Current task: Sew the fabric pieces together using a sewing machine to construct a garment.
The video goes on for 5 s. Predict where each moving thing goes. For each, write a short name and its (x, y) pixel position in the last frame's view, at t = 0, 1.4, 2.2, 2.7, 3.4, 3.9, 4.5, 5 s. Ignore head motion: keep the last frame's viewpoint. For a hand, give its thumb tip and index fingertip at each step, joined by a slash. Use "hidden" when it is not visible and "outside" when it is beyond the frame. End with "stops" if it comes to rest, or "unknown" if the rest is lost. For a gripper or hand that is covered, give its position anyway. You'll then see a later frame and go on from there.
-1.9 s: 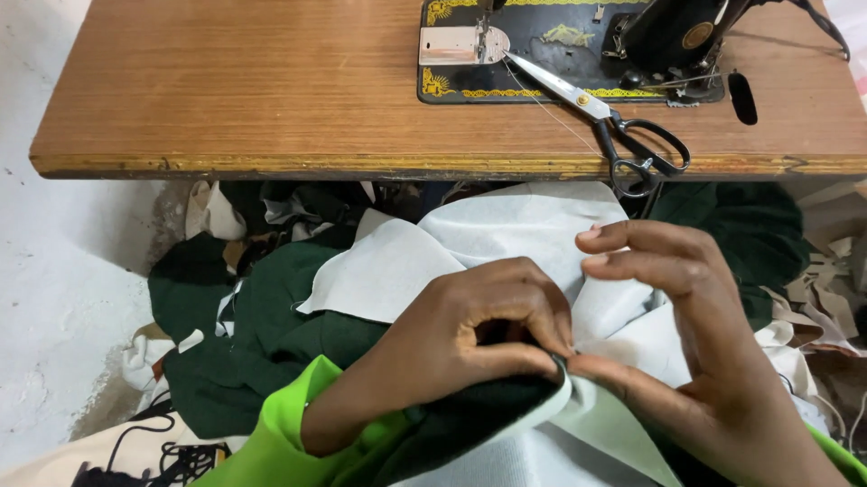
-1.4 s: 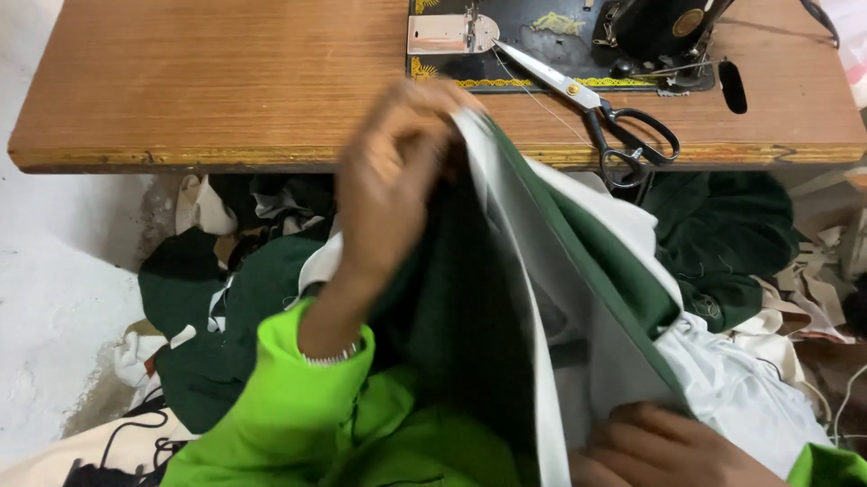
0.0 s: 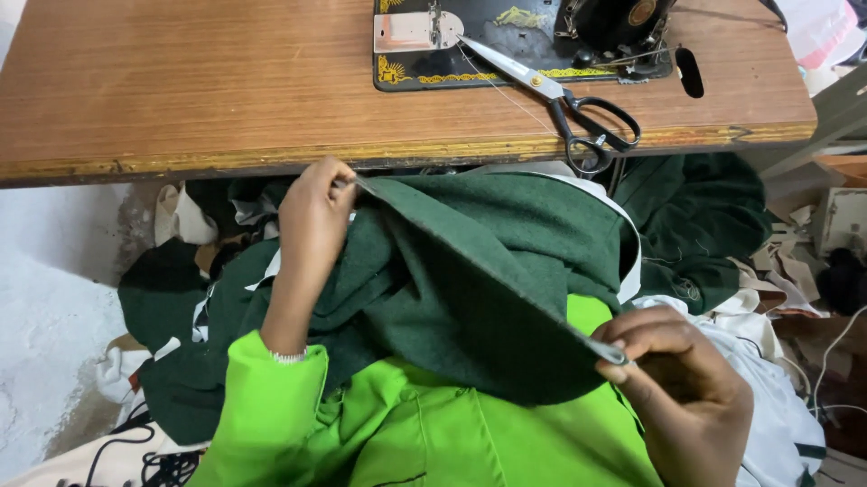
black-handled tailor scissors: (549, 88) (645, 254) (617, 354) (613, 281) (553, 97) stops
large dark green garment with white inside: (433, 277) (411, 269) (419, 279) (408, 273) (375, 277) (391, 283) (440, 302) (443, 294)
left hand: (346, 191)/(347, 188) (518, 320)/(529, 321) (515, 338)/(527, 332) (515, 308)/(514, 311) (484, 316)/(492, 308) (442, 303)/(433, 278) (207, 331)/(205, 337) (208, 356)/(219, 349)
right hand: (600, 366)/(617, 356) (644, 327)/(640, 342) (594, 415)/(639, 379) (600, 343)/(620, 339) (530, 243)/(511, 242) (473, 339)/(478, 276) (496, 352)/(472, 289) (495, 346)/(487, 286)

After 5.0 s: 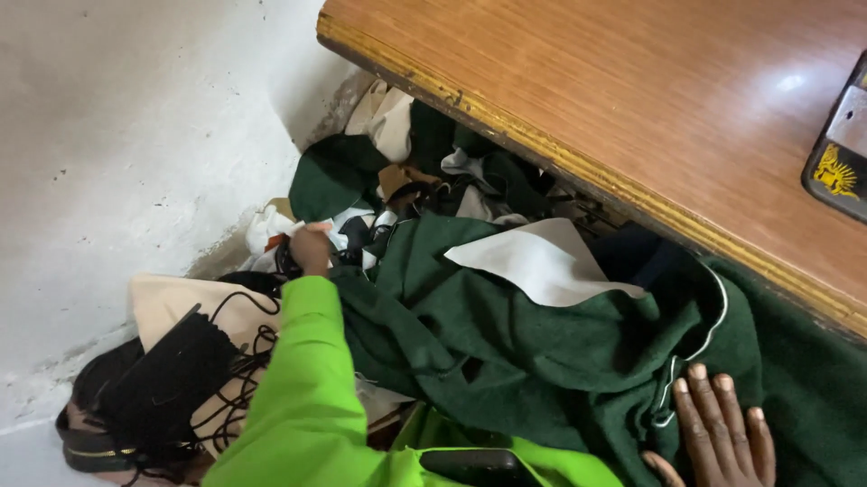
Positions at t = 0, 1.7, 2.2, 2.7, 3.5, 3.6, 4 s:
large dark green garment with white inside: (610, 345) outside stops
green fabric panel with white backing: (332, 176) hidden hidden (537, 345) (617, 385) (616, 385) (615, 397)

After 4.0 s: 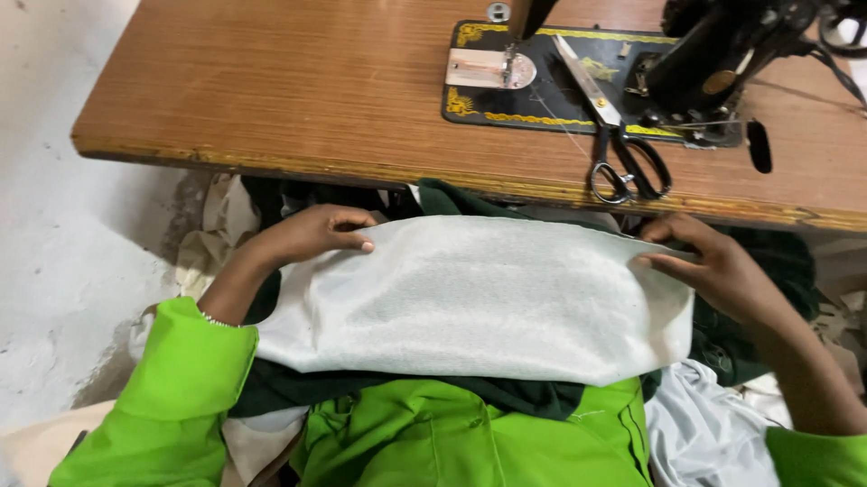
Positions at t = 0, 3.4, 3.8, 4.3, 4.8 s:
green fabric panel with white backing: (481, 298) (394, 311) (446, 306) (478, 309) (497, 291)
left hand: (372, 245)/(378, 241) (73, 275)/(90, 276) (225, 240)/(212, 219) (615, 261)/(617, 245) (616, 229)/(607, 229)
right hand: (646, 261)/(640, 243) (652, 251)/(651, 254) (615, 256)/(608, 259) (631, 279)/(630, 261) (637, 330)/(624, 324)

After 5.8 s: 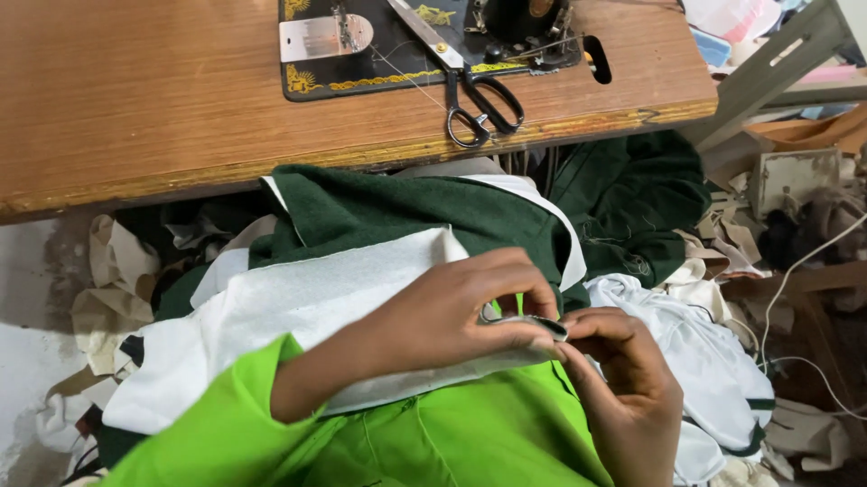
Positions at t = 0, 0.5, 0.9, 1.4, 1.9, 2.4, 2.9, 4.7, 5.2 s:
black-handled tailor scissors: (451, 58) (449, 55) (481, 112) (617, 346) (617, 348) (632, 267) (480, 83) (483, 60) (483, 60)
large dark green garment with white inside: (379, 216) (379, 216) (379, 216) (379, 216) (379, 216) (379, 216) (379, 216) (395, 238) (383, 232)
green fabric panel with white backing: (339, 311) (298, 323) (301, 323) (317, 340) (317, 347) (316, 345) (276, 351) (439, 346) (441, 356)
left hand: (547, 336)/(547, 323) (502, 334)/(514, 322) (491, 323)/(499, 316) (515, 322)/(512, 320) (517, 331)/(511, 324) (515, 319)/(518, 315) (371, 358)/(376, 349) (368, 189)/(342, 207) (372, 205)/(334, 166)
right hand: (561, 348)/(568, 334) (492, 124)/(504, 101) (529, 163)/(524, 177) (593, 438)/(629, 353) (607, 419)/(645, 356) (614, 339)/(634, 341) (501, 159)/(505, 118) (548, 441)/(544, 446) (427, 287)/(425, 266)

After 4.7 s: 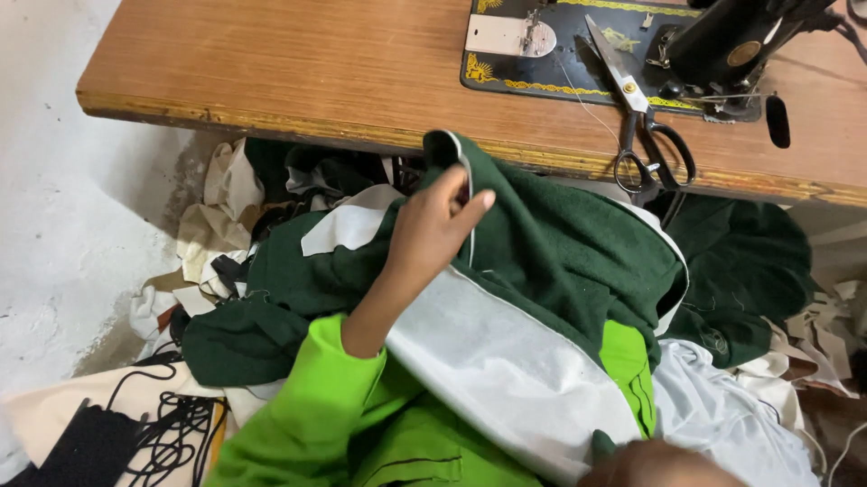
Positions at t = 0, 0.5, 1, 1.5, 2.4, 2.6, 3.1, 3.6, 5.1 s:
large dark green garment with white inside: (494, 250) (482, 241) (446, 255) (441, 245) (436, 245) (438, 246) (427, 256) (401, 252) (424, 248)
green fabric panel with white backing: (501, 365) (510, 377) (548, 411) (582, 425) (594, 396) (596, 395) (584, 398) (552, 394) (592, 393)
left hand: (489, 197)/(459, 207) (487, 213)/(459, 167) (440, 332)/(439, 344) (512, 261)/(521, 261) (484, 286)/(498, 273) (496, 297)/(513, 297) (480, 303)/(459, 299) (506, 300)/(510, 278) (556, 306)/(567, 301)
right hand: outside (516, 307)/(514, 285) (489, 331)/(488, 293) (629, 350)/(638, 351) (543, 292)/(541, 282) (525, 289)/(525, 282) (512, 318)/(511, 315) (523, 319)/(528, 298) (587, 333)/(598, 316)

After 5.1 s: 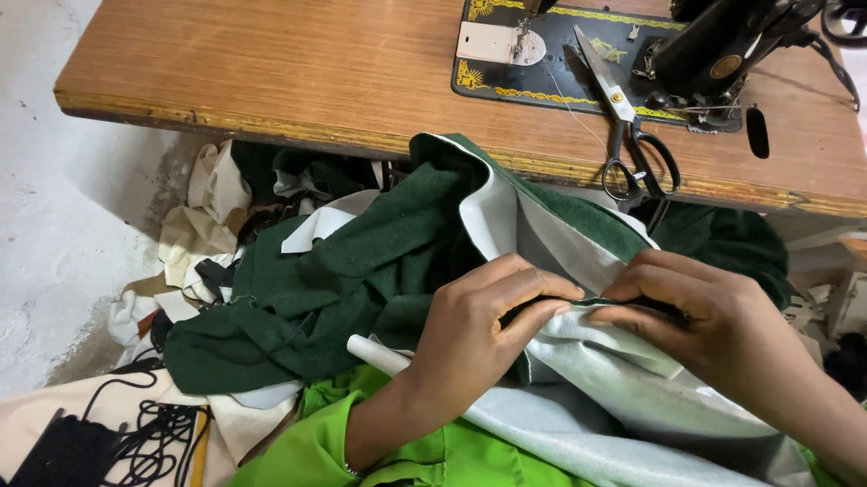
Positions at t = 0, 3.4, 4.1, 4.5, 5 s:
large dark green garment with white inside: (427, 243) (405, 320) (459, 244) (490, 234) (469, 223)
green fabric panel with white backing: (603, 392) (373, 138) (477, 331) (491, 336) (491, 336)
left hand: (566, 302)/(577, 297) outside (443, 253)/(447, 252) (477, 258)/(486, 268) (501, 296)/(472, 292)
right hand: (596, 331)/(606, 313) outside (590, 306)/(593, 297) (595, 326)/(596, 313) (590, 328)/(591, 314)

